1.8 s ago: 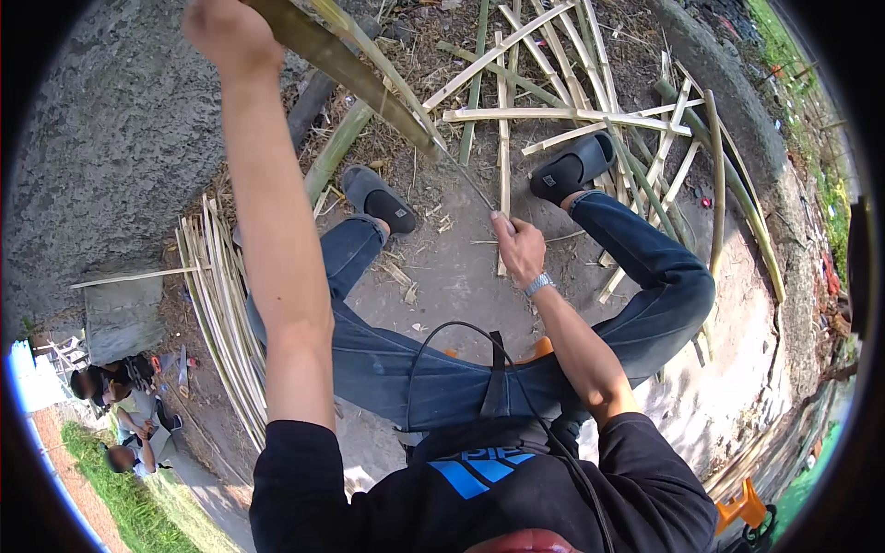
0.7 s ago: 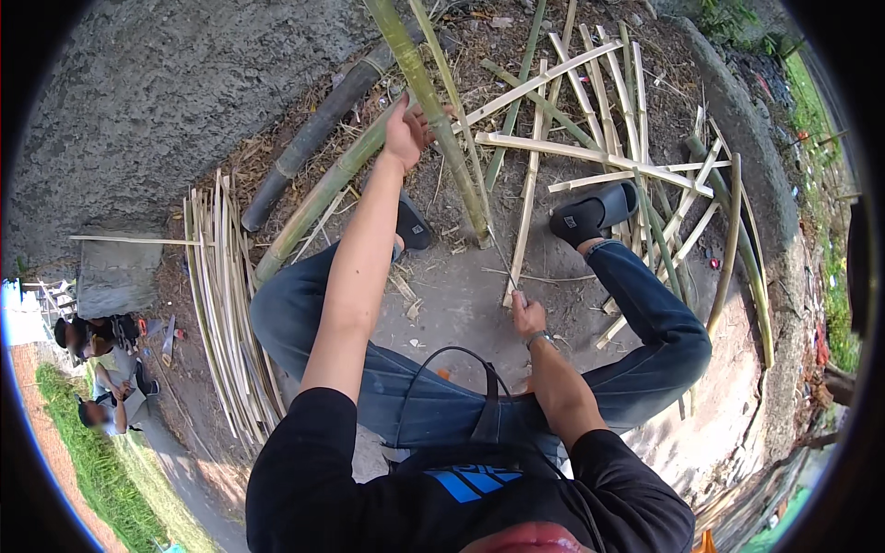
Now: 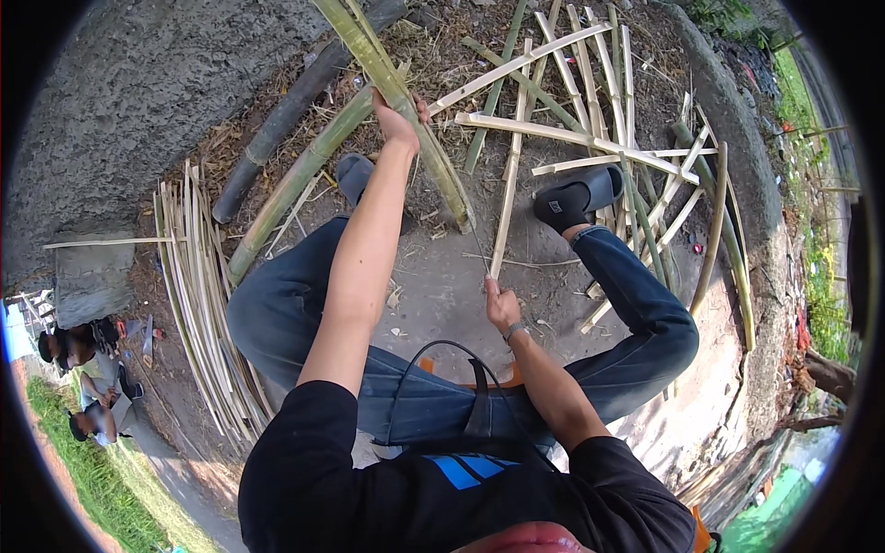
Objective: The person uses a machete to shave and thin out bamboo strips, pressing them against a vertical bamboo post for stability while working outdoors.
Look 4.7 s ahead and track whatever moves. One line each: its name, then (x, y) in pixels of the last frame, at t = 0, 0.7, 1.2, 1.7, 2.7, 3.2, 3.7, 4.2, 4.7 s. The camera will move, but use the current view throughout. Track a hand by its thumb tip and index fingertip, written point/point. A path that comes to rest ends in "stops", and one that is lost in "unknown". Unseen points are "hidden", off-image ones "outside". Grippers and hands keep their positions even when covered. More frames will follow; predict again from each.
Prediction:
machete: (481, 254) (486, 241) (478, 231) (497, 223) (505, 234) (517, 226) (537, 210) (560, 198) (567, 191)
wide bamboo strip: (397, 100) (360, 94) (419, 12) (462, 13) (565, 91) (555, 116) (535, 140) (529, 83) (116, 497)
narrow bamboo strip: (404, 86) (296, 54) outside outside (503, 95) stops
left hand: (372, 85)/(410, 96) (332, 84)/(369, 86) outside outside (516, 153)/(510, 143) (483, 186)/(464, 166) (482, 185)/(488, 186) (429, 106)/(438, 71) unknown
right hand: (491, 270)/(489, 300) (502, 273)/(499, 306) (492, 272)/(489, 301) (506, 262)/(499, 295) (515, 267)/(509, 298) (522, 262)/(512, 292) (531, 257)/(516, 284) (545, 253)/(526, 278) (548, 254)/(524, 275)

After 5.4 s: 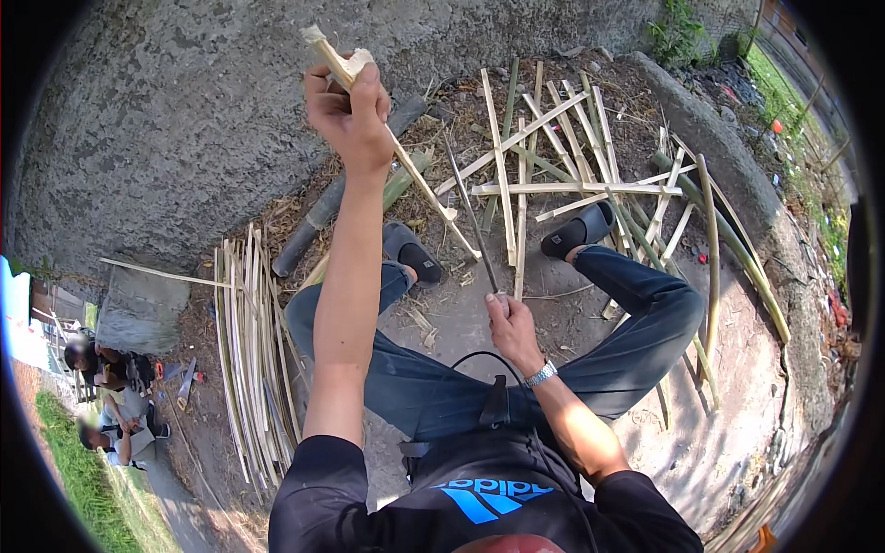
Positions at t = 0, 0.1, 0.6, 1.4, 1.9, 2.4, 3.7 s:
machete: (473, 221) (457, 235) (455, 193) (460, 224) (470, 241) (469, 223) (480, 179)
wide bamboo strip: (398, 149) (400, 152) (400, 144) (408, 147) (423, 162) (417, 150) (397, 141)
left hand: (370, 63)/(360, 62) (367, 59)/(371, 62) (364, 49)/(365, 72) (362, 43)/(361, 59) (368, 24)/(371, 49) (380, 20)/(381, 46) (363, 54)/(350, 69)
right hand: (488, 293)/(491, 312) (480, 294)/(482, 323) (482, 261)/(482, 294) (491, 280)/(493, 308) (483, 273)/(493, 300) (507, 253)/(502, 287) (509, 263)/(509, 293)

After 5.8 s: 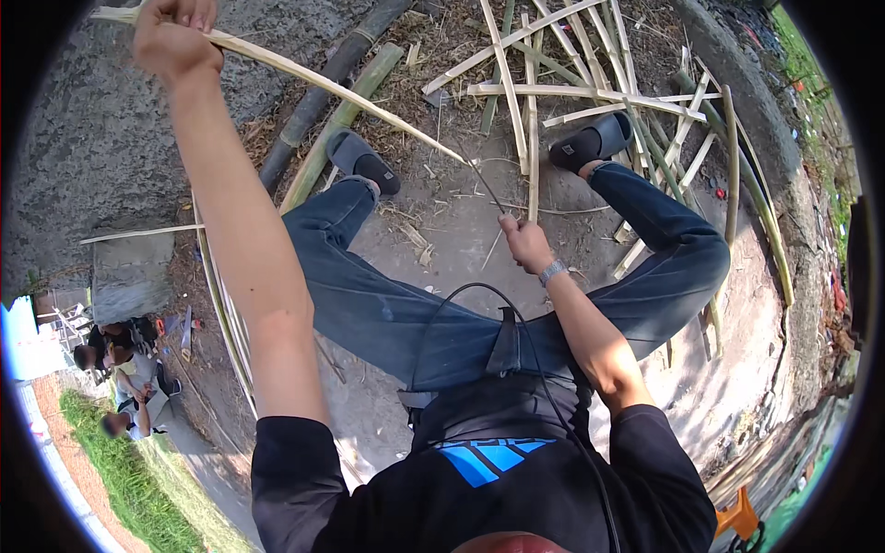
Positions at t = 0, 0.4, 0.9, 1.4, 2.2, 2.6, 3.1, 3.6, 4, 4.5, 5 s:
machete: (487, 187) (487, 107) (482, 175) (495, 200) (490, 210) (484, 186) (495, 199) (527, 145) (488, 208) (504, 168) (494, 170)
wide bamboo strip: (311, 77) (334, 94) (350, 90) (353, 90) (338, 81) (316, 93) (323, 93) (317, 92) (322, 89) (320, 102) (325, 102)
left hand: outside/(169, 13) (185, 13)/(186, 9) (191, 16)/(192, 13) outside (210, 6)/outside (198, 33)/(207, 4) (202, 26)/(207, 1) (193, 35)/(202, 5) (195, 29)/outside (190, 45)/(197, 7) (213, 52)/(249, 23)
right hand: (506, 207)/(507, 238) (487, 162)/(485, 180) (505, 195)/(509, 222) (506, 230)/(516, 247) (498, 237)/(506, 259) (502, 221)/(508, 252) (511, 228)/(509, 256) (525, 186)/(523, 214) (492, 232)/(499, 258) (521, 209)/(523, 234) (504, 203)/(506, 232)

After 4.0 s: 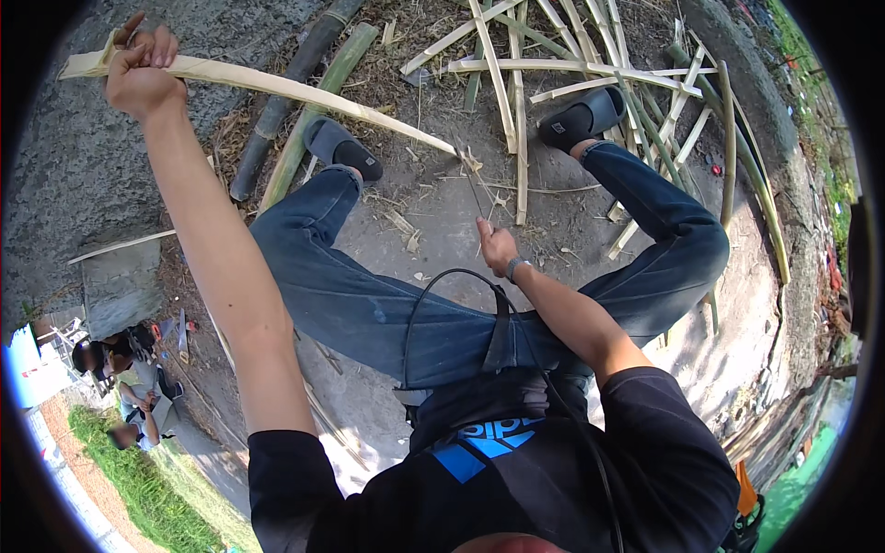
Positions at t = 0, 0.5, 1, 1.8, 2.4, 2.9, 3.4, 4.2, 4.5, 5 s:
machete: (473, 191) (487, 149) (477, 151) (482, 164) (478, 187) (484, 183) (473, 187) (491, 139) (467, 162) (478, 180)
wide bamboo strip: (283, 87) (284, 101) (289, 102) (283, 128) (280, 139) (283, 135) (275, 139) (272, 139) (268, 121) (272, 113)
left hand: (139, 47)/(146, 10) (135, 66)/(140, 23) (162, 67)/(197, 29) (162, 104)/(182, 88) (164, 117)/(182, 107) (169, 115)/(184, 107) (162, 121)/(176, 113) (153, 128)/(167, 128) (153, 111)/(168, 113) (175, 85)/(173, 97)
right hand: (478, 216)/(487, 241) (507, 191)/(510, 215) (489, 187)/(493, 215) (498, 205)/(502, 231) (492, 216)/(500, 243) (498, 218)/(511, 241) (488, 218)/(497, 250) (498, 183)/(498, 214) (483, 205)/(487, 233) (489, 209)/(500, 239)

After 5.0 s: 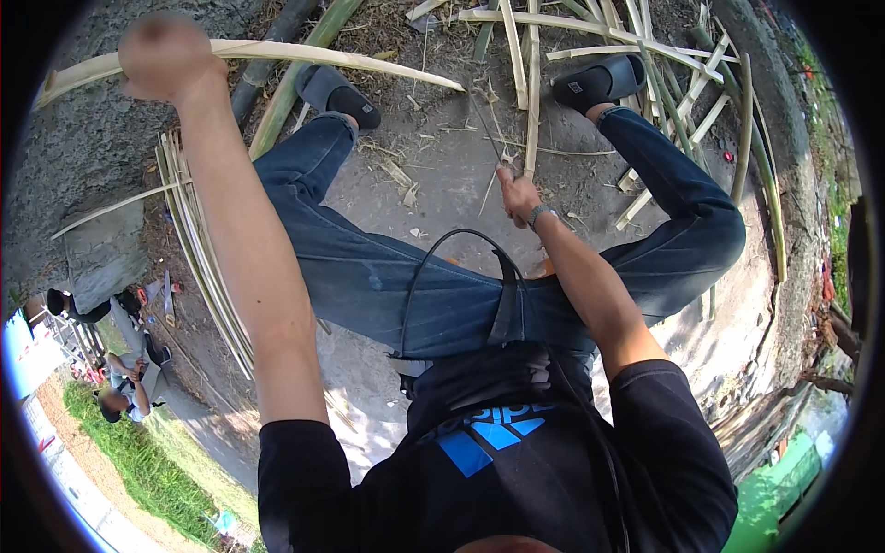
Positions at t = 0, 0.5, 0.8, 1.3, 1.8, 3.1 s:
machete: (487, 131) (489, 129) (491, 103) (490, 129) (485, 147) (499, 158)
wide bamboo strip: (263, 50) (274, 24) (262, 42) outside outside outside
left hand: (149, 22)/(148, 37) outside/(148, 4) (151, 8)/(166, 9) unknown
right hand: (498, 163)/(506, 196) (502, 165)/(510, 197) (503, 150)/(504, 176) (498, 165)/(501, 198) (494, 165)/(505, 197) (510, 212)/(519, 220)

